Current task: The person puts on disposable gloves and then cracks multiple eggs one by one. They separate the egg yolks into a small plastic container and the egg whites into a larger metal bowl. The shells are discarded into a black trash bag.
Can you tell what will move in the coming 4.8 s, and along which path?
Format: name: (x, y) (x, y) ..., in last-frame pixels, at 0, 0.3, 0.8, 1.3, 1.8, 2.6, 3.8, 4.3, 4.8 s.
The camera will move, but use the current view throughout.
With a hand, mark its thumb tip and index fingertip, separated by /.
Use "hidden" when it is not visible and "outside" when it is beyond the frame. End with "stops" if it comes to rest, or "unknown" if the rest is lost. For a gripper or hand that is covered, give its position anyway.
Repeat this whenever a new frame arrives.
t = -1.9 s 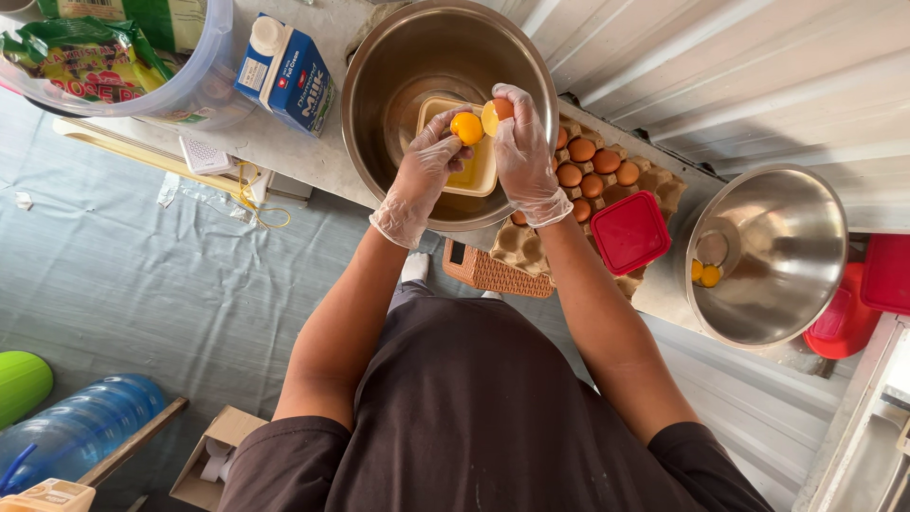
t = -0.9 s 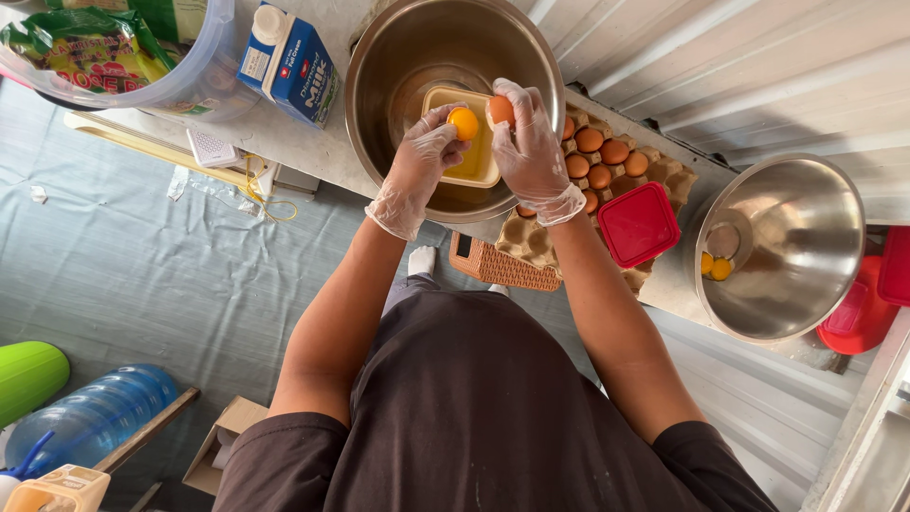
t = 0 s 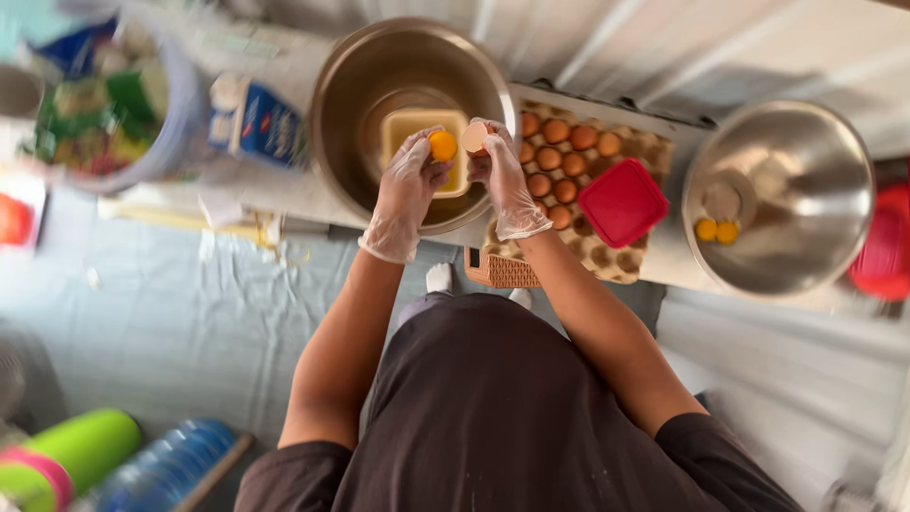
brown eggshell half: (441, 145) (565, 146) (667, 206) (658, 220) (540, 267) (574, 324) outside outside hidden
brown eggshell half: (476, 137) (604, 151) (721, 260) (664, 219) (540, 267) (574, 324) outside outside hidden
left hand: (423, 139)/(439, 129) (590, 139)/(610, 135) (757, 231)/(768, 220) (738, 225)/(742, 236) (590, 266)/(601, 269) (666, 380)/(668, 374) outside outside outside/(648, 509)
right hand: (494, 136)/(479, 123) (661, 167)/(642, 148) (804, 291)/(808, 268) (764, 253)/(770, 228) (683, 296)/(671, 267) (687, 436)/(668, 400) outside outside outside

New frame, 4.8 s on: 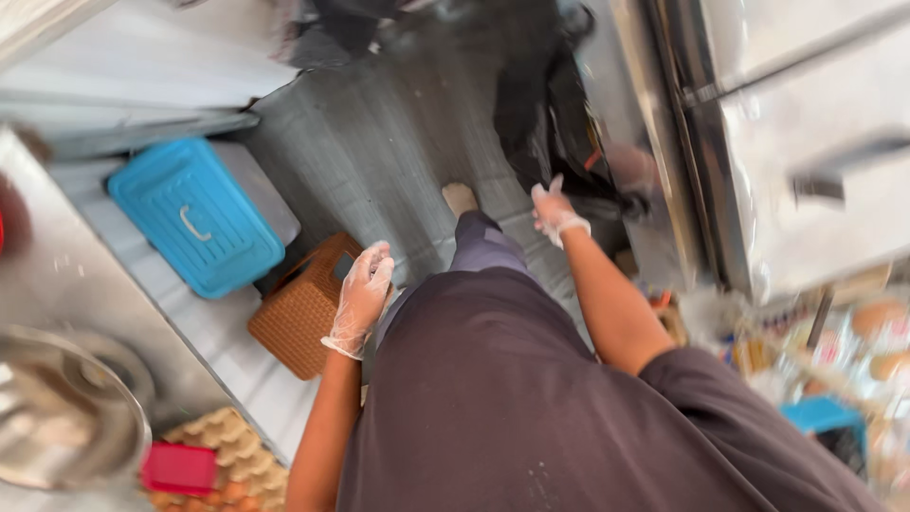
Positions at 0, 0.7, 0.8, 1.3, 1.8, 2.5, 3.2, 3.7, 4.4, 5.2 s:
brown egg: outside outside outside (242, 498) outside outside outside outside outside outside
left hand: (388, 264)/(386, 251) (295, 428)/(283, 428) (290, 466)/(274, 474) (245, 497)/(238, 506) outside outside outside outside outside outside
right hand: (533, 188)/(557, 176) (333, 216)/(343, 217) (309, 244)/(319, 242) (264, 355)/(275, 341) (229, 337)/(245, 323) (203, 394)/(220, 376) (189, 386)/(145, 372) (181, 406)/(139, 394) outside outside

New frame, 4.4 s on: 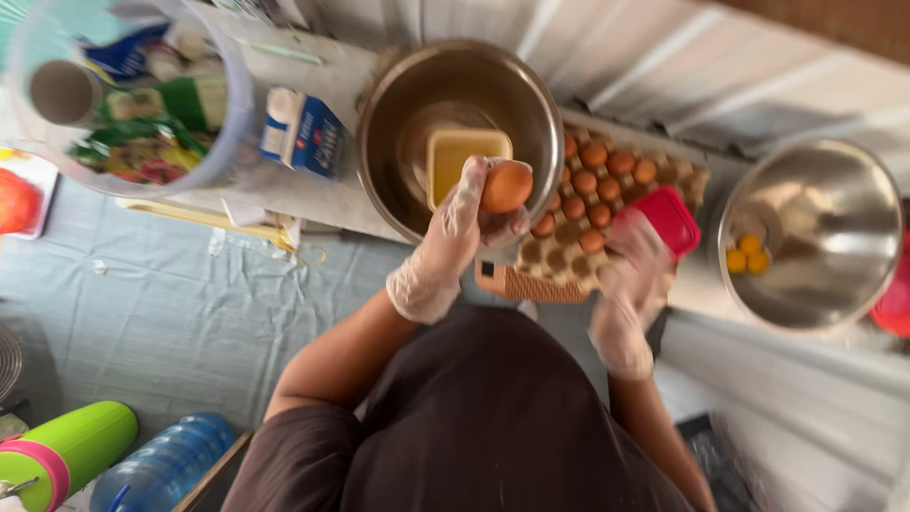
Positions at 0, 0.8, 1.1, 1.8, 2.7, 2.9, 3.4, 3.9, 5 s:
brown egg: (505, 186) (495, 166) (492, 164) (487, 159) (477, 161) (479, 161) (480, 164) (476, 164) (489, 161)
left hand: (475, 158)/(521, 175) (486, 173)/(487, 154) (488, 176)/(488, 154) (486, 169)/(482, 161) (466, 166)/(472, 155) (464, 165)/(472, 156) (462, 168)/(475, 158) (458, 167)/(474, 162) (473, 171)/(474, 137)
right hand: (623, 282)/(639, 233) (494, 172)/(495, 149) (491, 175)/(489, 135) (480, 168)/(487, 140) (473, 172)/(480, 135) (480, 168)/(483, 136) (491, 161)/(490, 136) (510, 151)/(503, 126) (504, 169)/(497, 147)

